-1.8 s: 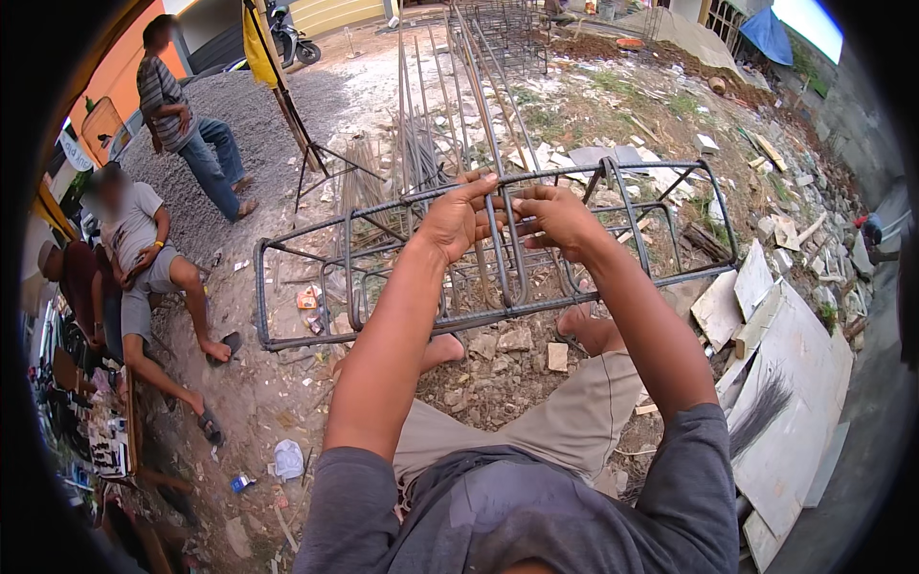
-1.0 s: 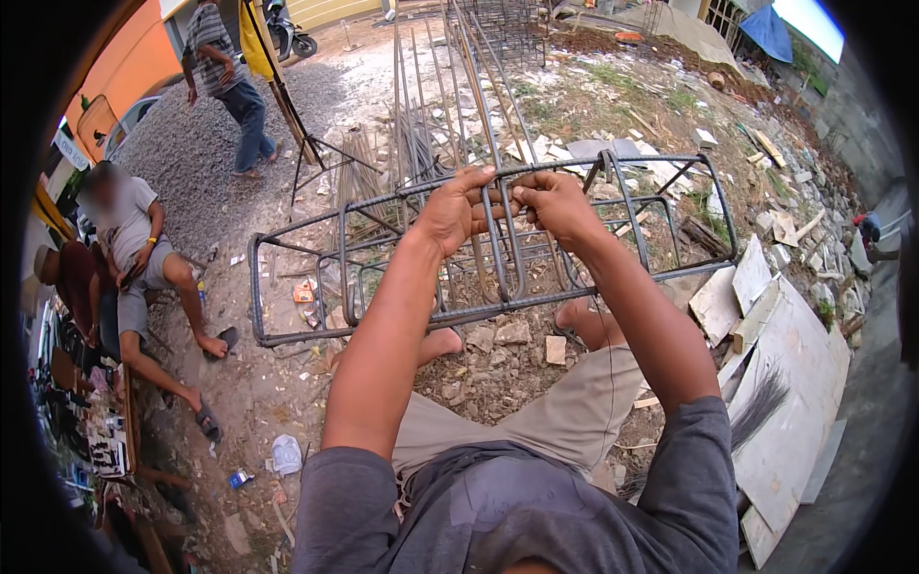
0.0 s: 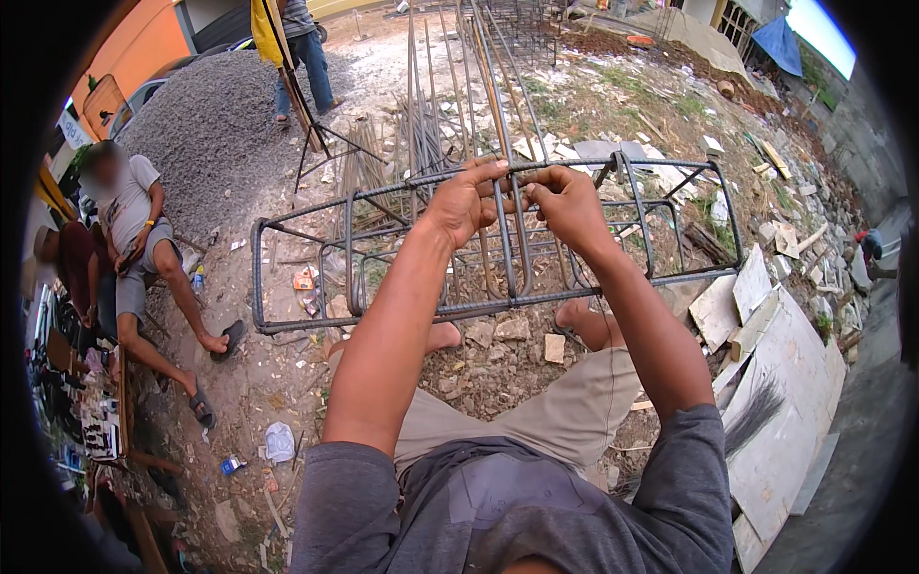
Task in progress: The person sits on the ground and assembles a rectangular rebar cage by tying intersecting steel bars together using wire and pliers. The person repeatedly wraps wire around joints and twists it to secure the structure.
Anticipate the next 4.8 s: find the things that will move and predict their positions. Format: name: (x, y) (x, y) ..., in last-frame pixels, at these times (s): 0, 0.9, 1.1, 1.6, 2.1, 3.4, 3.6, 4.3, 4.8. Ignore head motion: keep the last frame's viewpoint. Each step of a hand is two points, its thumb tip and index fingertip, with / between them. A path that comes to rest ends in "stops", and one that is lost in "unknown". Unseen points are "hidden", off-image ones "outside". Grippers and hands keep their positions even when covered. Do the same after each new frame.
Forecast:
thin tie wire strand: (572, 258) (560, 221) (560, 219) (570, 238) (520, 183) (580, 259) (576, 261) (571, 249) (564, 248)
right hand: (530, 190)/(526, 189) (484, 133)/(481, 131) (490, 141)/(487, 137) (523, 153)/(517, 146) (488, 119)/(487, 116) (552, 163)/(549, 163) (550, 188)/(547, 193) (537, 177)/(528, 180) (516, 175)/(504, 171)

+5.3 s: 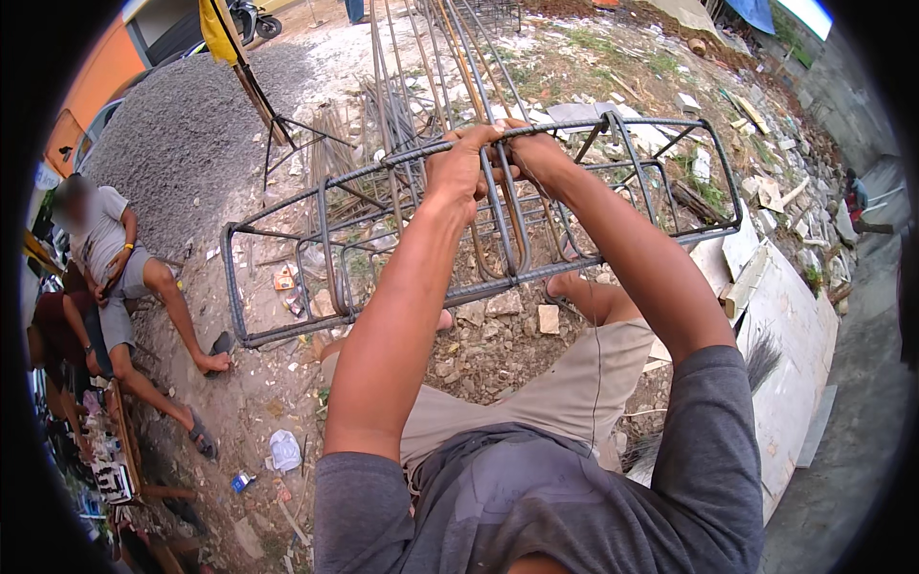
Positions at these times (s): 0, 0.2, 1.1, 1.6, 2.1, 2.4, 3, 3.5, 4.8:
rectangular rebar cage: (485, 222) (477, 227) (477, 220) (476, 215) (472, 220) (469, 223) (463, 227) (468, 227) (472, 225)
thin tie wire strand: (557, 212) (562, 225) (562, 216) (560, 210) (562, 209) (561, 214) (505, 132) (526, 143) (514, 143)
left hand: (495, 131)/(488, 134) (498, 136)/(483, 138) (497, 131)/(494, 140) (495, 129)/(492, 130) (488, 119)/(508, 129) (493, 121)/(507, 132) stops
right hand: (503, 133)/(488, 130) (532, 181)/(540, 196) (485, 120)/(484, 113) (508, 119)/(508, 113) (525, 124)/(519, 116) (518, 126)/(539, 116) (492, 104)/(489, 97) (541, 149)/(552, 143) (524, 148)/(534, 147)

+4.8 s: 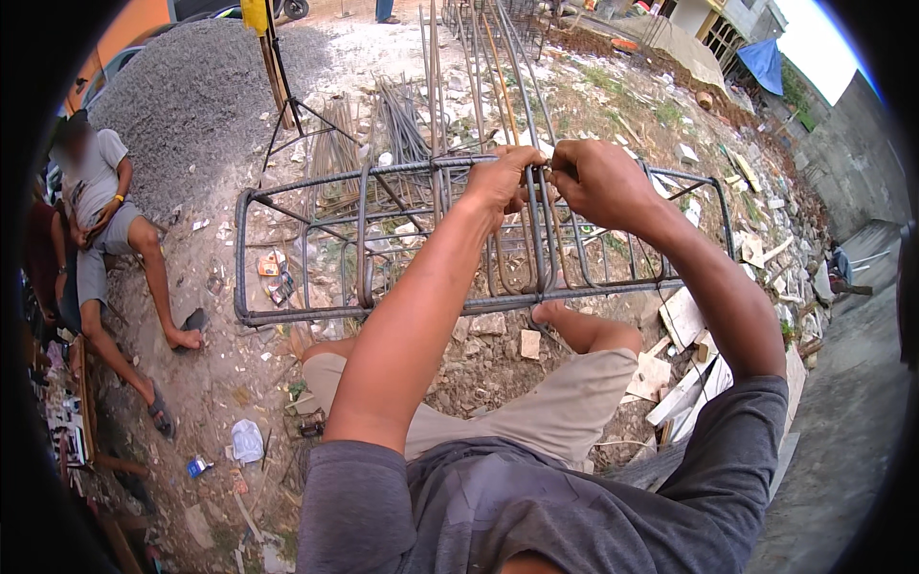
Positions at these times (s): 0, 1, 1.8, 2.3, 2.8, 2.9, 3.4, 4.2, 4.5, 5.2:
rectangular rebar cage: (488, 240) (509, 235) (488, 179) (486, 185) (480, 214) (476, 216) (471, 214) stops
thin tie wire strand: (551, 169) hidden (569, 61) (569, 61) (569, 61) (569, 61) (583, 121) (569, 117) (576, 120) (713, 194)
pliers with red and yellow handles: hidden hidden hidden (604, 373) (624, 212) (604, 176) (643, 107) (605, 112) (606, 132) (618, 173)
left hand: (538, 156)/(531, 159) (526, 130)/(521, 139) (486, 79)/(479, 91) (504, 88)/(504, 103) (538, 125)/(533, 131) (538, 128)/(535, 136) (544, 127)/(538, 138) (545, 133)/(538, 140) (539, 130)/(531, 139) (542, 125)/(538, 136)
right hand: (558, 176)/(566, 177) (644, 287)/(650, 264) (533, 363)/(530, 369) (601, 379)/(589, 382) (661, 250)/(659, 194) (644, 215)/(634, 155) (673, 103)/(632, 69) (638, 99)/(628, 74) (638, 132)/(653, 121) (640, 226)/(648, 210)

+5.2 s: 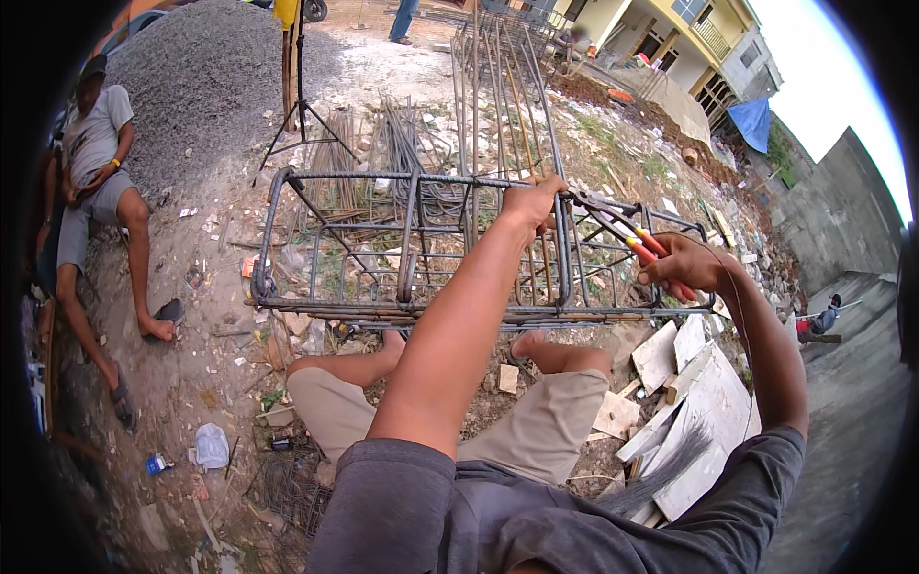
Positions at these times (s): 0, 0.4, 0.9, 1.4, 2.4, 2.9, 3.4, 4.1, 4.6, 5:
thin tie wire strand: (711, 258) (721, 254) (730, 278) (726, 228) (741, 285) hidden hidden hidden hidden hidden
pliers with red and yellow handles: (629, 234) (632, 216) (632, 223) (626, 225) (622, 225) (629, 205) (630, 221) (631, 226) (637, 224) (642, 244)
left hand: (564, 182)/(559, 191) (568, 187)/(559, 195) (569, 195)/(564, 202) (559, 188)/(552, 194) (559, 186)/(551, 195) (561, 188)/(556, 197) (564, 191)/(557, 197) (566, 197)/(561, 204) (569, 204)/(563, 208) (571, 207)/(566, 212)
right hand: (644, 280)/(650, 267) (657, 246)/(680, 230) (659, 238)/(665, 247) (657, 265)/(670, 225) (654, 230)/(663, 257) (664, 214)/(674, 201) (657, 263)/(671, 233) (654, 245)/(671, 231) (651, 243)/(669, 225) (662, 293)/(676, 274)

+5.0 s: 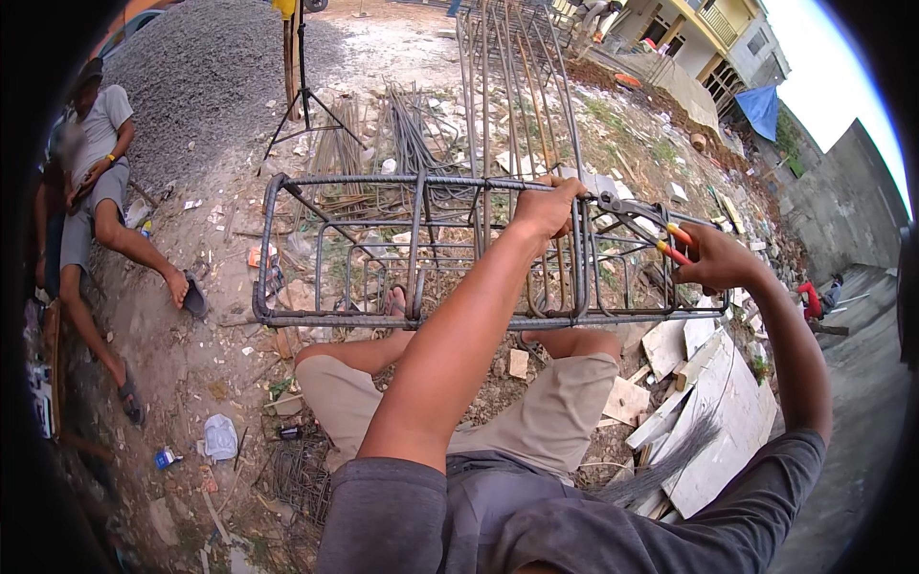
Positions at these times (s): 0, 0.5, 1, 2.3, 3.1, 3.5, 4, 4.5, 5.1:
rectangular rebar cage: (491, 253) (487, 253) (487, 246) (485, 248) (489, 246) (489, 246) (493, 248) (509, 240) (513, 205)
pliers with red and yellow handles: (653, 228) (653, 226) (654, 202) (654, 224) (652, 204) (653, 234) (658, 256) (625, 325) (542, 329)
left hand: (580, 189)/(575, 194) (581, 186)/(573, 192) (582, 179)/(574, 188) (584, 179)/(577, 187) (578, 176)/(570, 183) (580, 177)/(572, 184) (573, 178)/(569, 183) (582, 211)/(534, 197) (534, 189)/(515, 176)
right hand: (674, 278)/(688, 260) (667, 248)/(685, 275) (689, 217)/(690, 187) (687, 269)/(690, 246) (682, 233)/(696, 195) (673, 243)/(676, 277) (684, 255)/(672, 269) (606, 347)/(616, 334) (538, 349)/(527, 350)

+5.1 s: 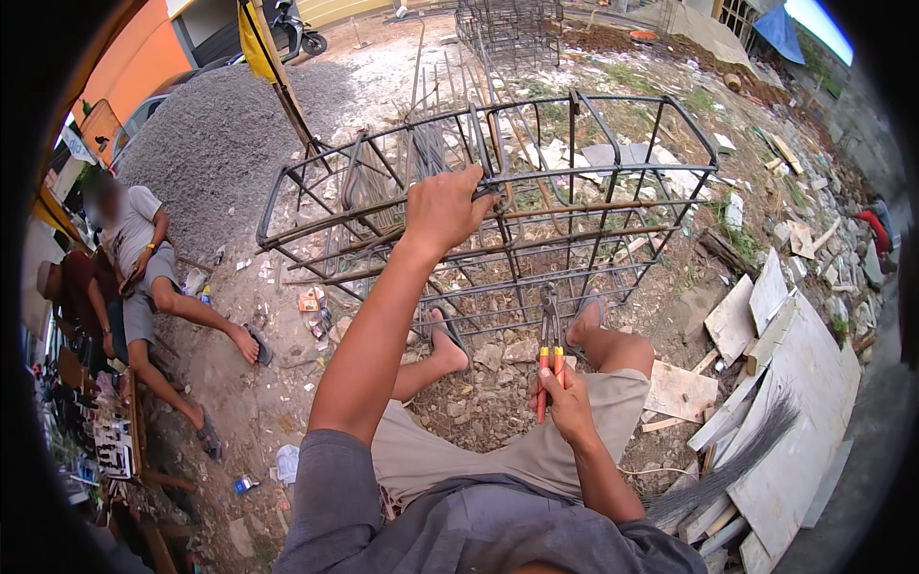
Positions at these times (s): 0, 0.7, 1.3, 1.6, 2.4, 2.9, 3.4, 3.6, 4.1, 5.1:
rectangular rebar cage: (495, 215) (479, 203) (479, 203) (480, 206) (488, 208) (492, 208) (493, 197) stops
pliers with red and yellow handles: (550, 344) (524, 355) (502, 373) (500, 373) (483, 346) (483, 393) (488, 378) (491, 357) (476, 333) (442, 321)
left hand: (495, 198)/(470, 190) (396, 217)/(354, 168) (368, 208)/(353, 169) (364, 203)/(348, 182) (367, 207)/(353, 189) (366, 205)/(354, 191) (363, 207)/(350, 175) (384, 217)/(357, 181) (469, 298)/(478, 304) (457, 317)/(455, 321)
right hand: (544, 368)/(536, 369) (519, 370)/(515, 374) (498, 389)/(496, 392) (496, 389)/(494, 394) (472, 370)/(482, 369) (475, 412)/(479, 417) (480, 399)/(480, 400) (484, 387)/(489, 375) (497, 376)/(508, 355) (485, 371)/(485, 347)

